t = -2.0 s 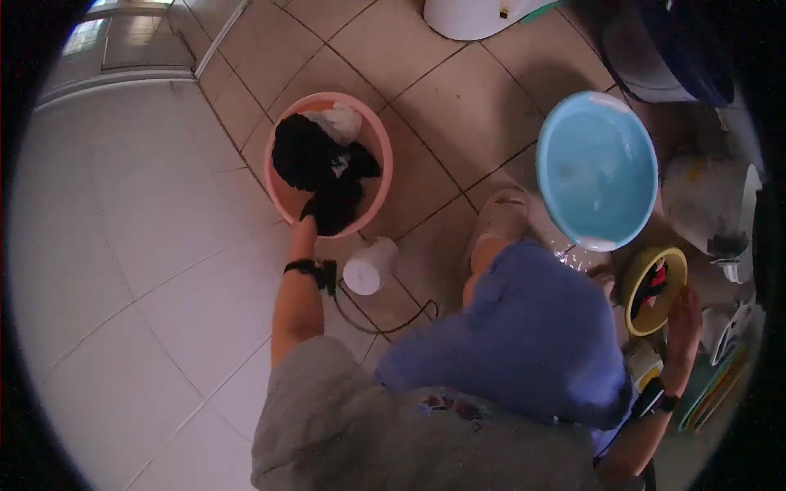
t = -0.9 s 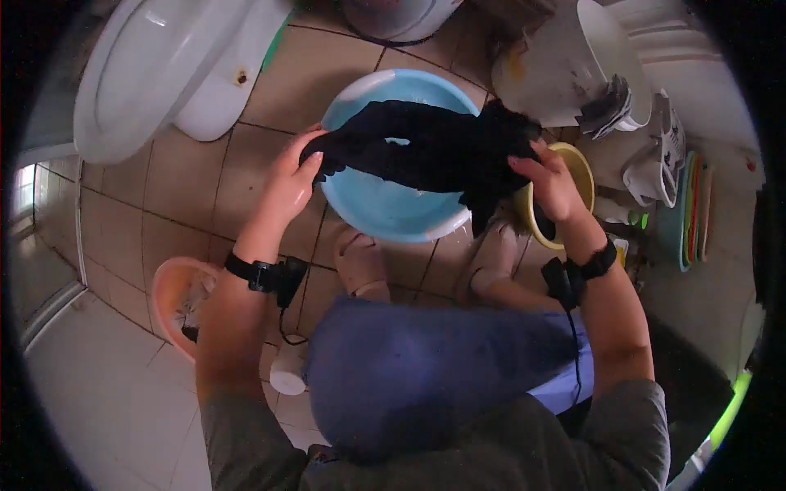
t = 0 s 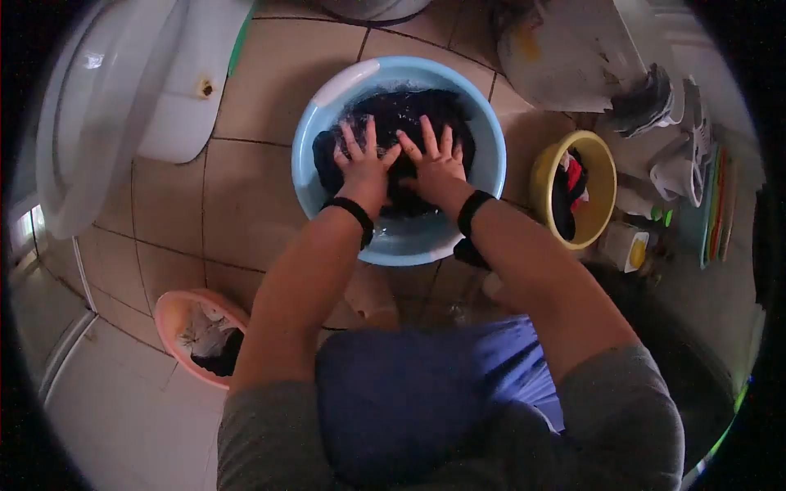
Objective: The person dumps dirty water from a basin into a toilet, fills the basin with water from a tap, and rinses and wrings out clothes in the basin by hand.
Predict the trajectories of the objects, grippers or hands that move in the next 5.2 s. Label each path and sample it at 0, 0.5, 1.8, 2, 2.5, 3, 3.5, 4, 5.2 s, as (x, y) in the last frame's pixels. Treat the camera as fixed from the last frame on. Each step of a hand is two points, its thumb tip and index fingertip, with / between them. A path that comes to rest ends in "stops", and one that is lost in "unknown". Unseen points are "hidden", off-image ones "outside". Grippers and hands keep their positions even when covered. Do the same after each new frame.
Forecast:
black garment: (397, 141) (388, 158) (403, 168) (397, 151) (355, 165) (380, 161) (392, 158) (392, 144) (398, 144)
left hand: (387, 181)/(401, 142) (356, 180)/(364, 155) (377, 155)/(380, 151) (365, 173)/(328, 143) (321, 130)/(370, 134) (362, 137)/(371, 136) (387, 187)/(377, 152) (378, 162)/(341, 140) (386, 158)/(366, 124)
right hand: (409, 173)/(402, 129) (418, 152)/(412, 142) (405, 131)/(423, 110) (408, 146)/(438, 105) (336, 209)/(344, 187) (371, 111)/(389, 120) (413, 159)/(395, 137) (422, 134)/(428, 109) (413, 142)/(429, 109)

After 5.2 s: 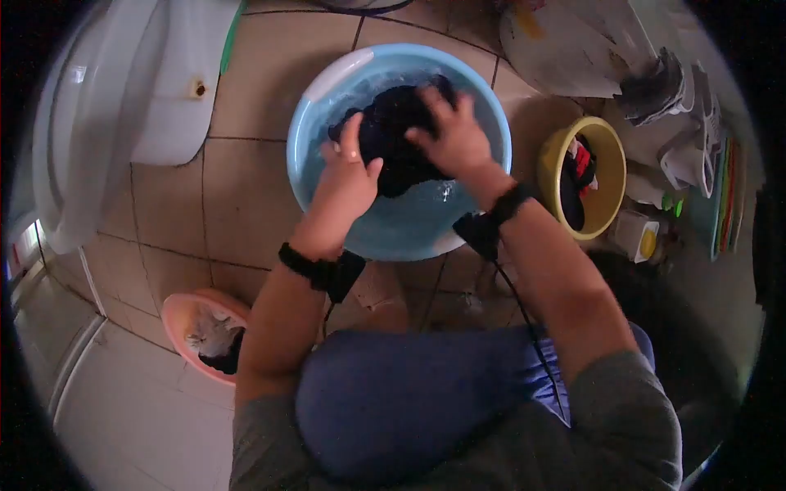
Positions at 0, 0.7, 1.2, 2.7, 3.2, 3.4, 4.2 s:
black garment: (395, 135) (390, 146) (419, 184) (384, 143) (395, 137) (386, 141) (390, 153)
left hand: (383, 151)/(361, 116) (362, 145)/(361, 135) (257, 155)/(270, 117) (347, 126)/(378, 115) (369, 167)/(347, 123) (379, 176)/(379, 122) (377, 158)/(387, 127)
right hand: (412, 132)/(427, 98) (415, 148)/(411, 112) (589, 135)/(568, 67) (348, 190)/(373, 173) (420, 136)/(437, 97) (405, 159)/(404, 124) (418, 145)/(409, 120)

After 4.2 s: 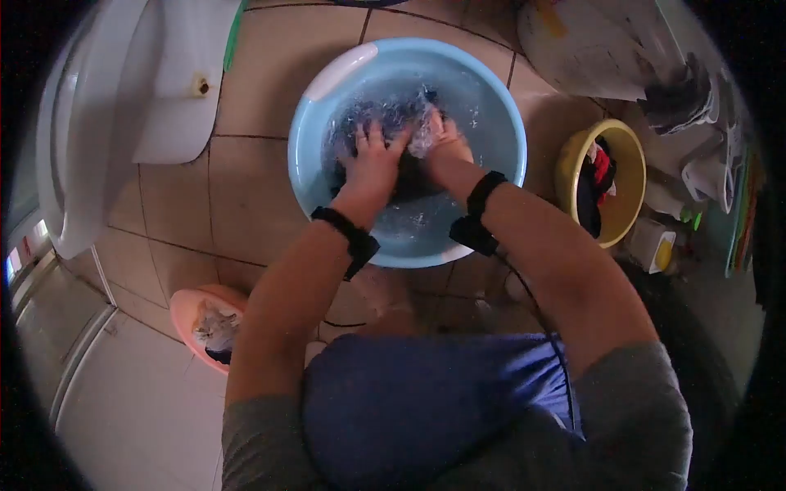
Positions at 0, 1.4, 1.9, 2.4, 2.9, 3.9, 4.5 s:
black garment: (399, 153) hidden (484, 428) (521, 490) (505, 473) (491, 471) (468, 320)

